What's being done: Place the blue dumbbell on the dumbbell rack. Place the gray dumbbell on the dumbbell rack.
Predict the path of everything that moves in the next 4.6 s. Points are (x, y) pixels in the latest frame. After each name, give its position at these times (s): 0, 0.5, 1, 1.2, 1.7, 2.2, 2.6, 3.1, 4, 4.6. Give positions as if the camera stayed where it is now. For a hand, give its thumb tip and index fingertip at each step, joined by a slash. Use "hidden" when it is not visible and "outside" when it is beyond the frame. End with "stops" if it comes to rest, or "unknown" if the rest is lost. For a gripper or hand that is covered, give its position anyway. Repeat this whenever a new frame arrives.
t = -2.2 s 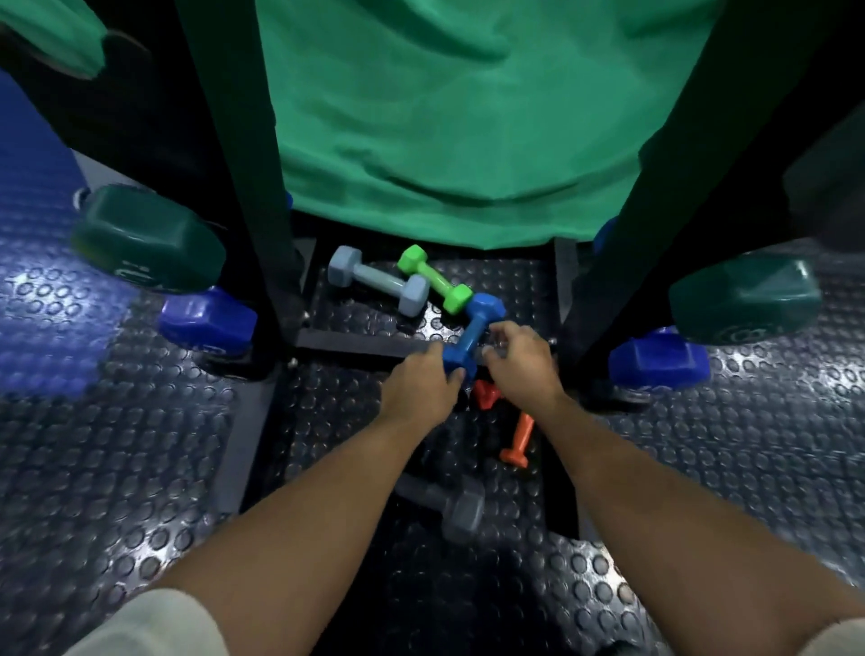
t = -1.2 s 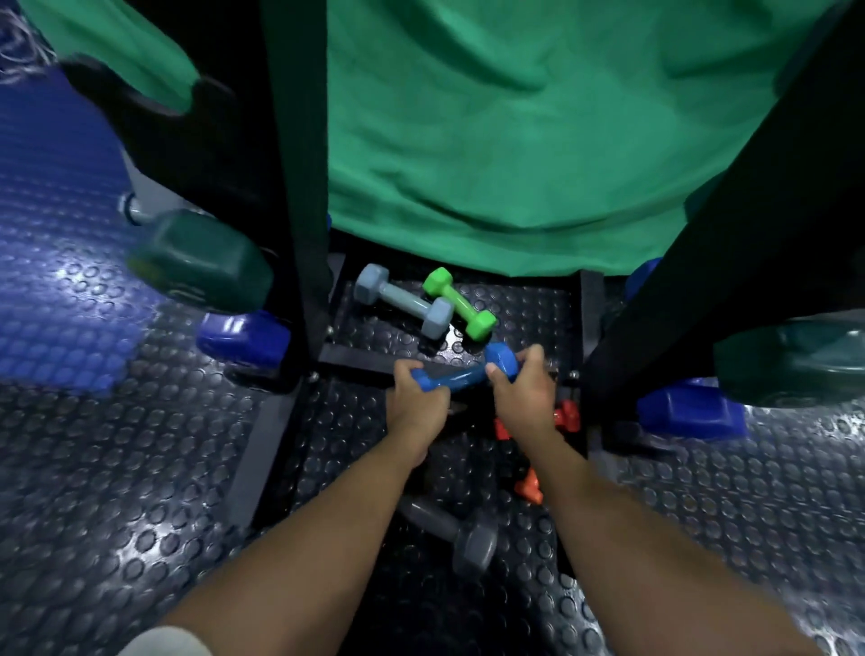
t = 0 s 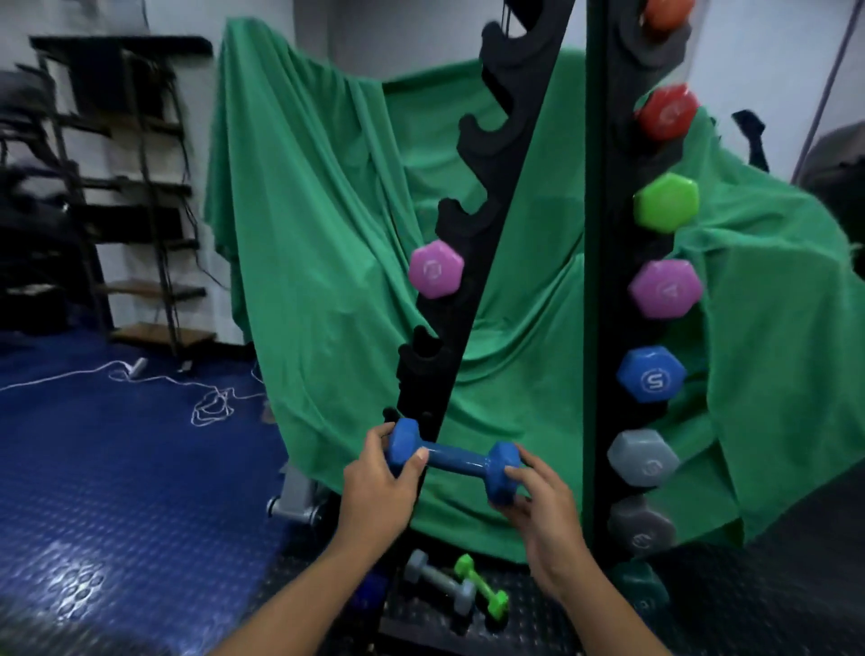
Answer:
blue dumbbell: (454, 460) (394, 343) (411, 328) (415, 339) (415, 346) (415, 346) (423, 347) stops
left hand: (421, 448)/(400, 429) (375, 309)/(369, 292) (406, 297)/(398, 284) (419, 304)/(422, 300) (421, 323)/(433, 322) (411, 327)/(415, 314) (394, 351)/(395, 311) (432, 509)/(426, 472) outside outside
right hand: (504, 477)/(504, 452) (413, 394)/(413, 342) (417, 353)/(418, 315) (418, 353)/(422, 316) (420, 352)/(421, 317) (420, 352)/(422, 316) (437, 384)/(435, 333) (486, 502)/(484, 470) outside outside

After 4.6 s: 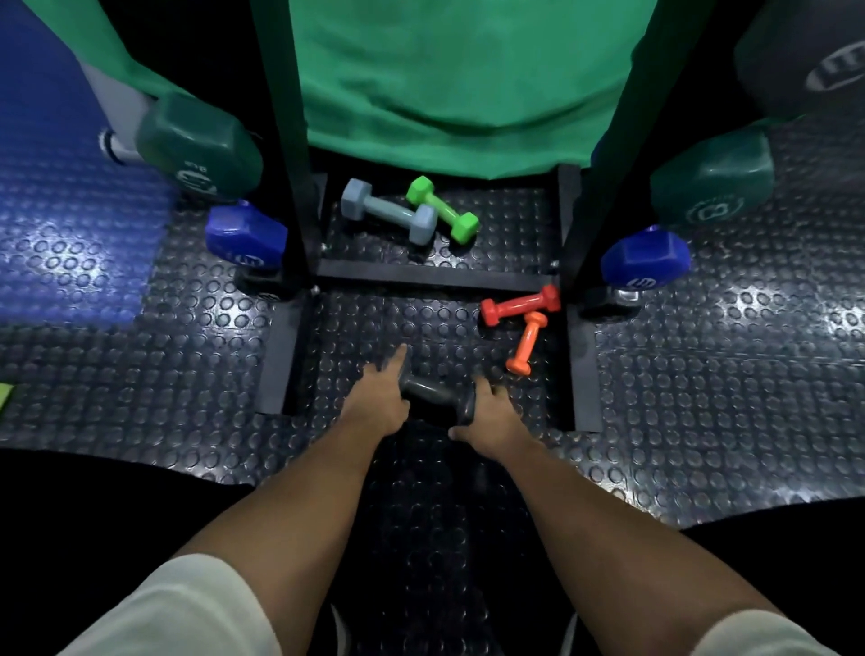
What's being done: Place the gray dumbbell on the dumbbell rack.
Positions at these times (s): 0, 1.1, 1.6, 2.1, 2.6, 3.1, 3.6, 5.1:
dark gray dumbbell: (434, 392) (369, 325) (133, 212) outside outside outside outside (144, 7)
left hand: (404, 403)/(402, 341) (326, 343)/(297, 319) (78, 244)/outside outside outside outside outside (222, 136)/outside
right hand: (452, 434)/(477, 375) (403, 367)/(429, 283) (180, 277)/(244, 91) (9, 78)/outside outside outside outside (479, 278)/(489, 221)

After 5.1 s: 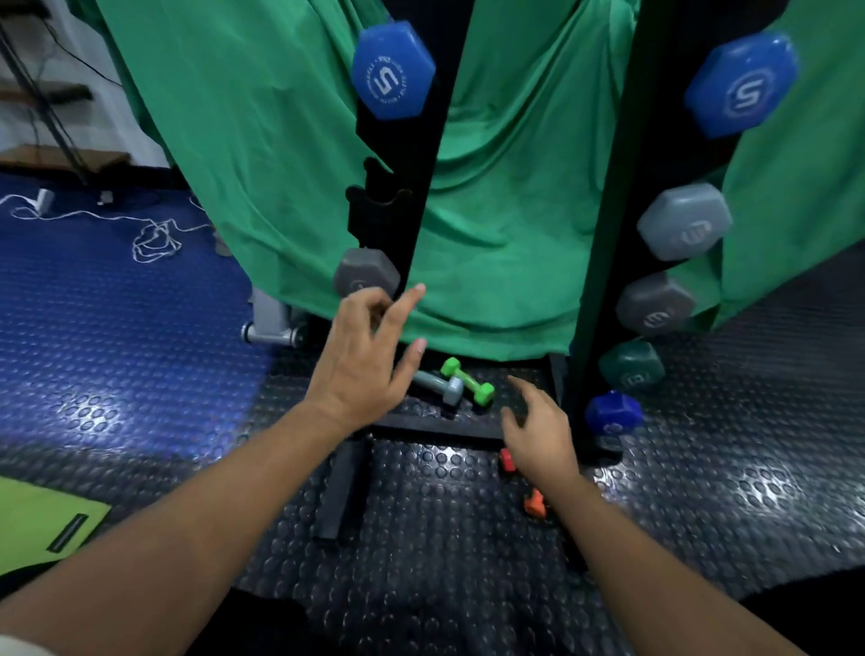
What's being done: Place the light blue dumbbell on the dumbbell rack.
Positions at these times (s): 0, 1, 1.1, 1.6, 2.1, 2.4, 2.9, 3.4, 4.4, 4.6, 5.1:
light blue dumbbell: (435, 383) (435, 383) (435, 383) (431, 382) (477, 373) (482, 359) (489, 315) (349, 192) (368, 199) stops
left hand: (418, 338)/(408, 281) (437, 391)/(422, 367) (434, 388)/(418, 360) (424, 385)/(393, 361) (451, 380)/(437, 356) (453, 363)/(437, 337) (449, 306)/(418, 270) (287, 176)/(259, 150) (363, 153)/(384, 147) (358, 167)/(382, 156) (353, 160)/(359, 139)
right hand: (508, 411)/(511, 380) (464, 400)/(467, 382) (456, 397)/(462, 379) (444, 399)/(456, 377) (495, 388)/(504, 356) (505, 376)/(514, 338) (548, 325)/(548, 295) (417, 237)/(407, 163) (369, 204)/(362, 143) (371, 212)/(356, 157) (374, 222)/(362, 150)

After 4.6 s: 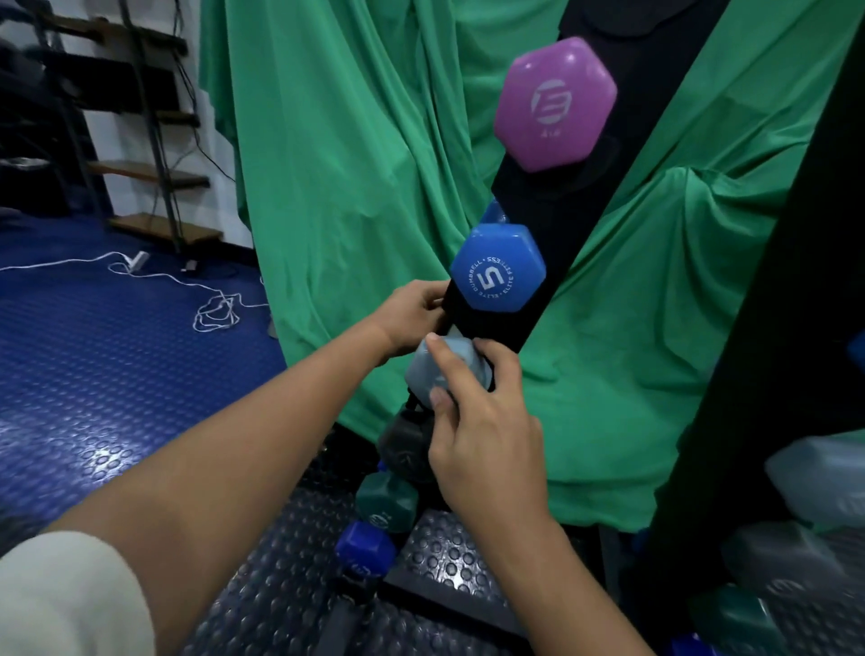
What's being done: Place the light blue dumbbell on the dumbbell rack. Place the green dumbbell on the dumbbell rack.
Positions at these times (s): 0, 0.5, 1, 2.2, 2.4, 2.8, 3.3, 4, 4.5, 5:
bright green dumbbell: (507, 536) (507, 536) (507, 536) (507, 536) (507, 536) (509, 534) (505, 568) (537, 578) (612, 506) (735, 172)
left hand: (430, 321)/(459, 321) (429, 325)/(439, 300) (430, 440)/(434, 377) (510, 585)/(509, 556) (503, 569)/(499, 540) (491, 575)/(487, 549) (495, 577)/(486, 529) (507, 590)/(497, 529) (552, 515)/(516, 444) (677, 141)/(589, 62)
right hand: (440, 395)/(436, 336) (442, 409)/(446, 334) (539, 536)/(559, 463) (545, 621)/(554, 597) (534, 584)/(543, 566) (511, 564)/(523, 548) (513, 601)/(517, 581) (570, 613)/(557, 561) (646, 538)/(685, 464) (792, 223)/(862, 152)

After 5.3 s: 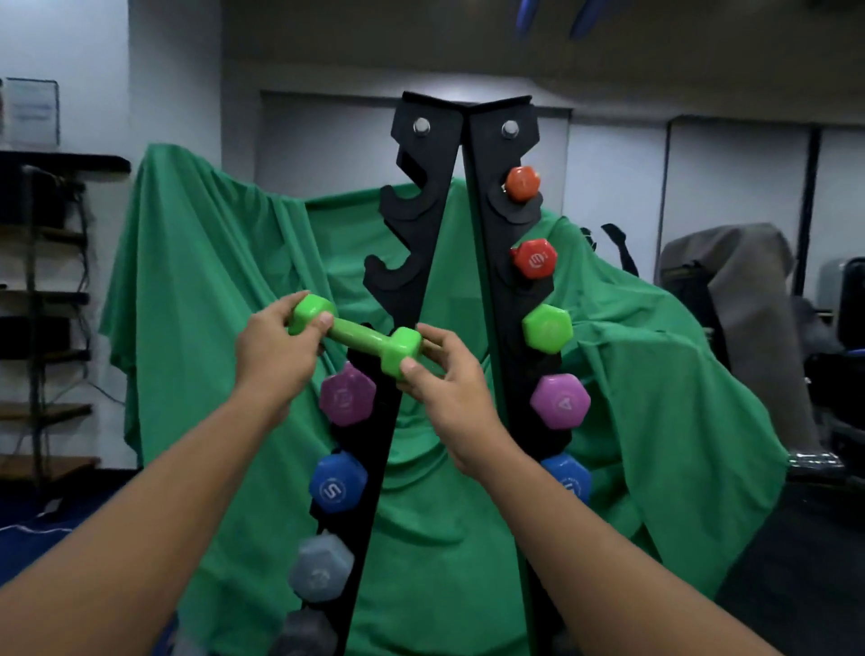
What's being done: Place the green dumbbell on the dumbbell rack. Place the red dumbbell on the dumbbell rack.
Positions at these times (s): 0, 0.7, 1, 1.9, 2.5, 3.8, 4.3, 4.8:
bright green dumbbell: (355, 335) (354, 314) (358, 322) (364, 322) stops
left hand: (328, 316)/(307, 292) (338, 298)/(341, 289) (376, 324)/(384, 329) (343, 316)/(356, 300) (383, 503)/(388, 446) outside outside outside
right hand: (401, 363)/(410, 331) (358, 322)/(361, 286) (365, 323)/(362, 289) (367, 343)/(366, 289) (426, 496)/(433, 440) outside outside outside

